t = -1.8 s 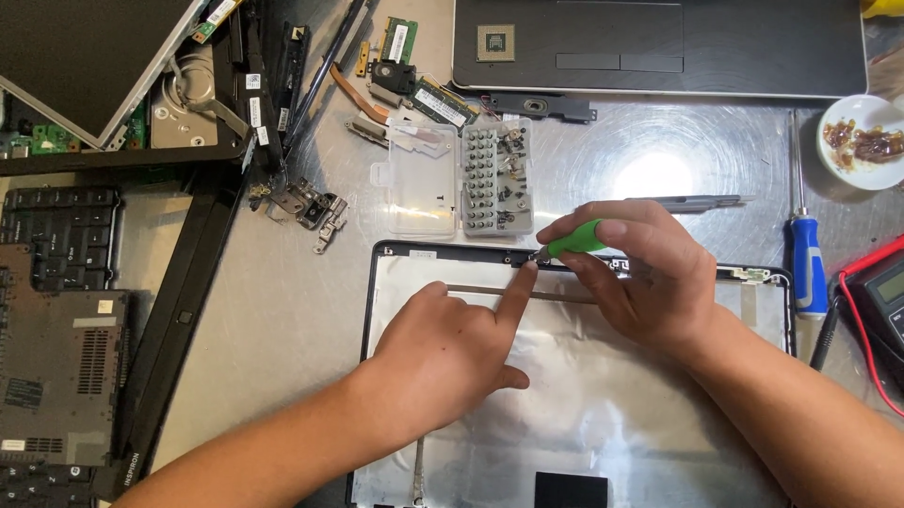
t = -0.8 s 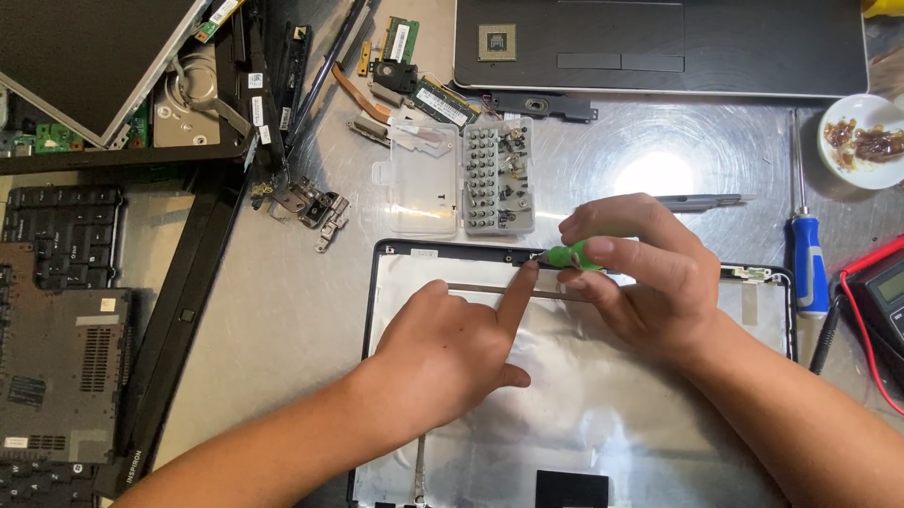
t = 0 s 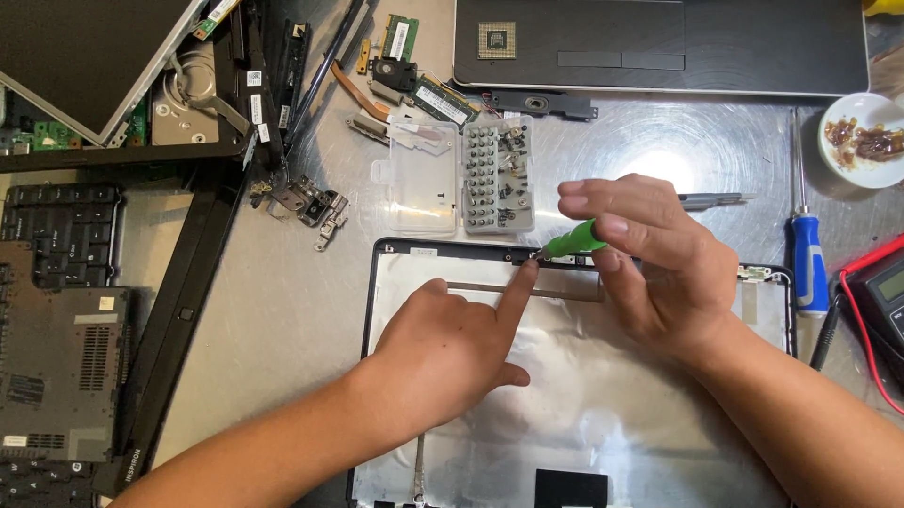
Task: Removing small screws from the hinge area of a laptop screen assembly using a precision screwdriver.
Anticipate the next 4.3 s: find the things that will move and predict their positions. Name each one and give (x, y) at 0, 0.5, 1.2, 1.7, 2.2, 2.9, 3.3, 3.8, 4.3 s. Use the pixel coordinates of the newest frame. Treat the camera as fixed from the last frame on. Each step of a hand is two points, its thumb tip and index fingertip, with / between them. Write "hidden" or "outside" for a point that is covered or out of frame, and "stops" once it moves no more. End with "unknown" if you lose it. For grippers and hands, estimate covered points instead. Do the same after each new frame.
green precision screwdriver: (575, 241) (579, 251) (581, 242) (584, 242) (586, 247) (576, 242) (561, 255) (574, 246) (576, 241)
right hand: (612, 250)/(607, 230) (592, 266)/(615, 250) (599, 270)/(625, 243) (586, 253)/(626, 242) (587, 271)/(627, 250) (589, 254)/(607, 236) (610, 270)/(582, 256) (614, 255)/(606, 255) (603, 250)/(611, 253)

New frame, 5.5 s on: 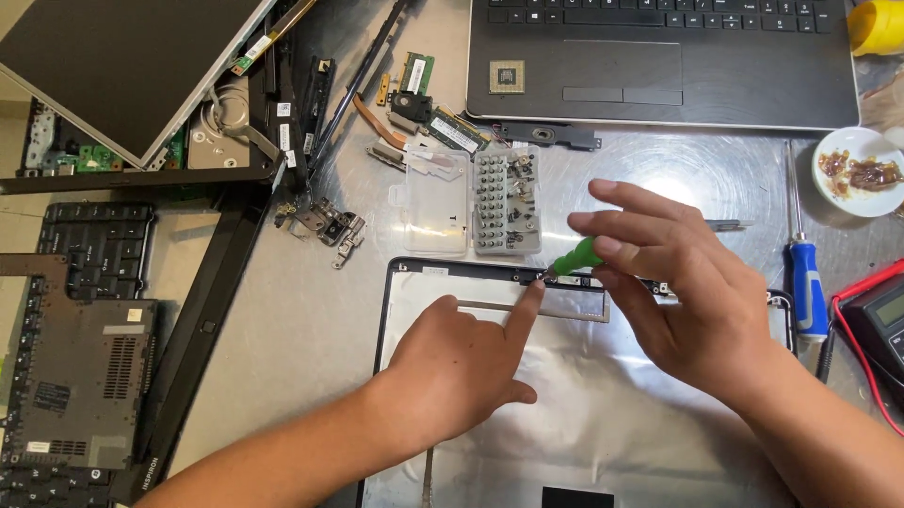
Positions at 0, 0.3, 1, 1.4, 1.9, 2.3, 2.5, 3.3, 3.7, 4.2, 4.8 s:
green precision screwdriver: (576, 258) (578, 259) (587, 260) (589, 261) (589, 262) (573, 273) (578, 278) (574, 291) (562, 287) (554, 270) (644, 259)
left hand: (534, 396)/(533, 288) (532, 393)/(535, 287) (530, 394)/(532, 288) (491, 308)/(481, 300) (450, 217)/(448, 219) (458, 214)/(448, 221) (484, 226)/(477, 229) (526, 293)/(526, 294) (523, 278)/(530, 280) (519, 277)/(524, 279) (525, 288)/(525, 290)
right hand: (601, 265)/(609, 259) (610, 257)/(608, 255) (596, 262)/(638, 257) (632, 269)/(627, 255) (597, 260)/(629, 251) (595, 275)/(599, 271) (574, 279)/(602, 274) (588, 273)/(597, 269) (572, 273)/(581, 269) (563, 265)/(574, 248) (662, 266)/(744, 252)

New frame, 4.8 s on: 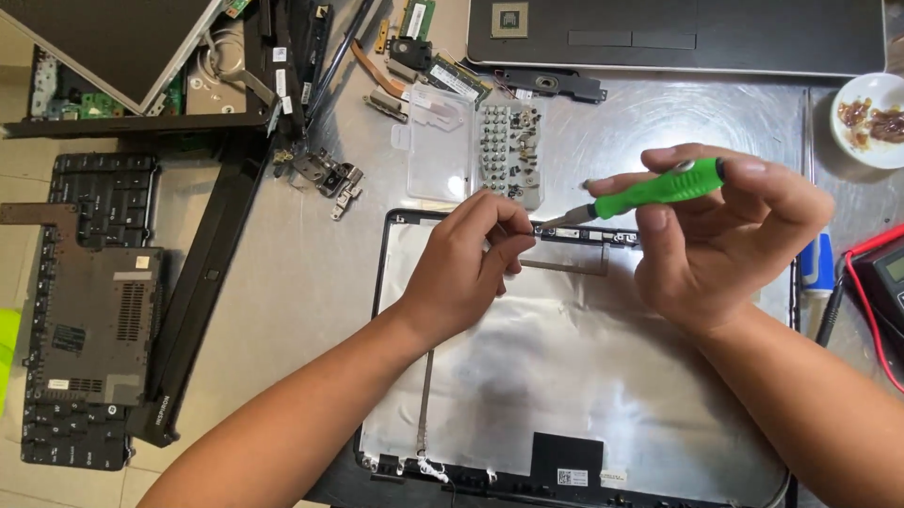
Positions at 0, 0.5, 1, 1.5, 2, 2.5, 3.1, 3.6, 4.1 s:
green precision screwdriver: (638, 195) (620, 211) (601, 237) (744, 210) (783, 195) (764, 183) (736, 201) (731, 209) (712, 227)
tiny black screw: (538, 230) (533, 232) (529, 236) (623, 250) (674, 237) (671, 229) (648, 236) (644, 237) hidden
left hand: (522, 236)/(522, 238) (520, 235)/(522, 240) (519, 240)/(524, 242) (542, 271)/(539, 226) (602, 283)/(612, 248) (608, 257)/(627, 234) (609, 246)/(619, 237) (607, 249)/(622, 237) (607, 255)/(616, 239)
right hand: (657, 204)/(740, 180) (628, 223)/(712, 196) (594, 261)/(665, 230) (745, 226)/(884, 191) (798, 191)/(893, 166) (772, 180)/(848, 149) (738, 213)/(819, 184) (734, 221)/(812, 198) (706, 242)/(769, 219)

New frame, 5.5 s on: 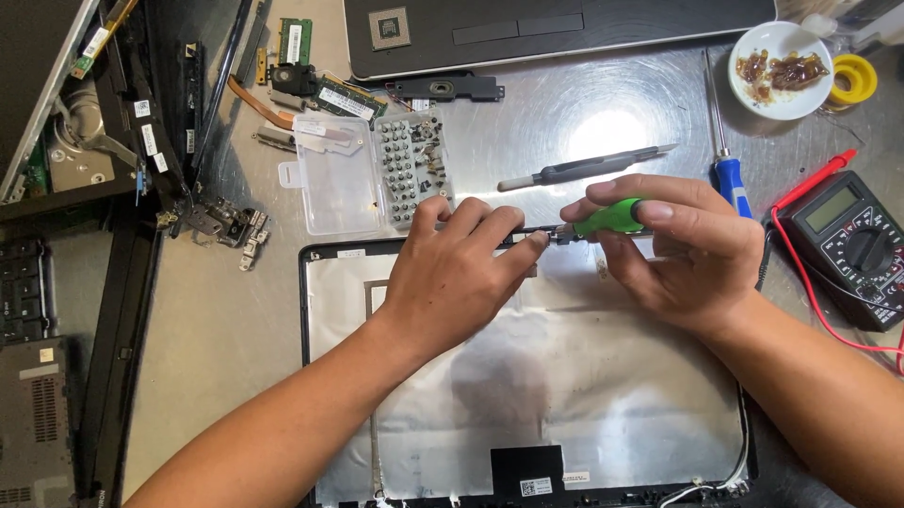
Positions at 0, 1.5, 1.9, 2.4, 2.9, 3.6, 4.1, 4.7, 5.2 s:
right hand: (605, 236)/(652, 215) (631, 247)/(652, 213) (655, 231)/(666, 201) (635, 237)/(678, 212) (653, 233)/(641, 213) (655, 223)/(645, 207) (633, 239)/(661, 210) (620, 236)/(667, 218) (650, 217)/(644, 203)

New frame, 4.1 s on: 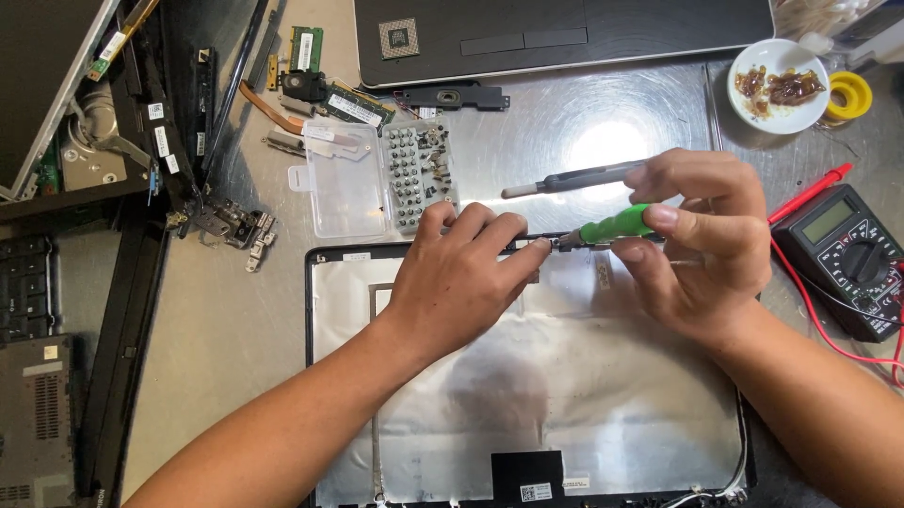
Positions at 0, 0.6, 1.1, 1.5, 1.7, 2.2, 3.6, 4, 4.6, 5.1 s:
green precision screwdriver: (609, 227) (611, 233) (602, 224) (608, 232) (606, 228) (607, 226) (609, 229) (607, 206) (601, 224) (614, 233)
left hand: (529, 251)/(534, 247) (529, 255)/(533, 251) (532, 256)/(544, 244) (529, 251)/(536, 247) (533, 254)/(540, 245) (531, 257)/(538, 245) (529, 252)/(539, 245) (531, 254)/(517, 259) (356, 190)/(363, 214) (343, 199)/(352, 219)
right hand: (637, 246)/(665, 218) (625, 243)/(670, 226) (654, 225)/(648, 211) (636, 243)/(656, 227) (659, 256)/(655, 218) (634, 232)/(662, 225) (633, 241)/(671, 218) (634, 210)/(666, 192) (618, 227)/(665, 209) (633, 235)/(690, 229)

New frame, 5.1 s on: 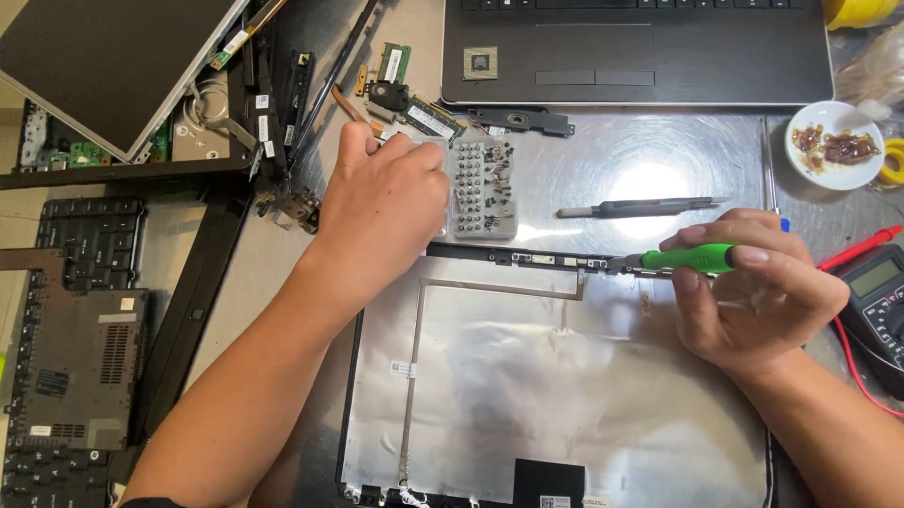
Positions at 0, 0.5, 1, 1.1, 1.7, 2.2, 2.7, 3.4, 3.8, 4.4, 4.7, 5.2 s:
green precision screwdriver: (672, 260) (674, 259) (675, 259) (675, 260) (683, 263) (717, 298) (697, 348) (704, 327) (725, 295) (684, 255) (677, 254) (647, 255)
tiny black screw: hidden hidden hidden hidden hidden hidden (580, 293) (579, 294) (600, 279) (599, 262) (596, 263) hidden
clear plastic screwdriver bit case: (455, 189) (455, 189) (455, 189) (462, 187) (485, 179) stops
left hand: (410, 201)/(416, 220) (442, 217)/(438, 222) (440, 194)/(433, 221) (425, 198)/(431, 226) (478, 236)/(478, 240) (584, 306)/(570, 267) (578, 303)/(563, 254) (579, 309)/(565, 270) (588, 318)/(583, 259) (565, 296)/(576, 270) stops
right hand: (690, 264)/(750, 262) (689, 261)/(749, 262) (687, 263)/(749, 261) (688, 265)/(748, 259) (697, 269)/(764, 271) (748, 318)/(837, 330) (695, 342)/(740, 323) (726, 343)/(831, 352) (769, 319)/(836, 301) (695, 256)/(769, 251) (682, 260)/(752, 247) (670, 265)/(689, 252)

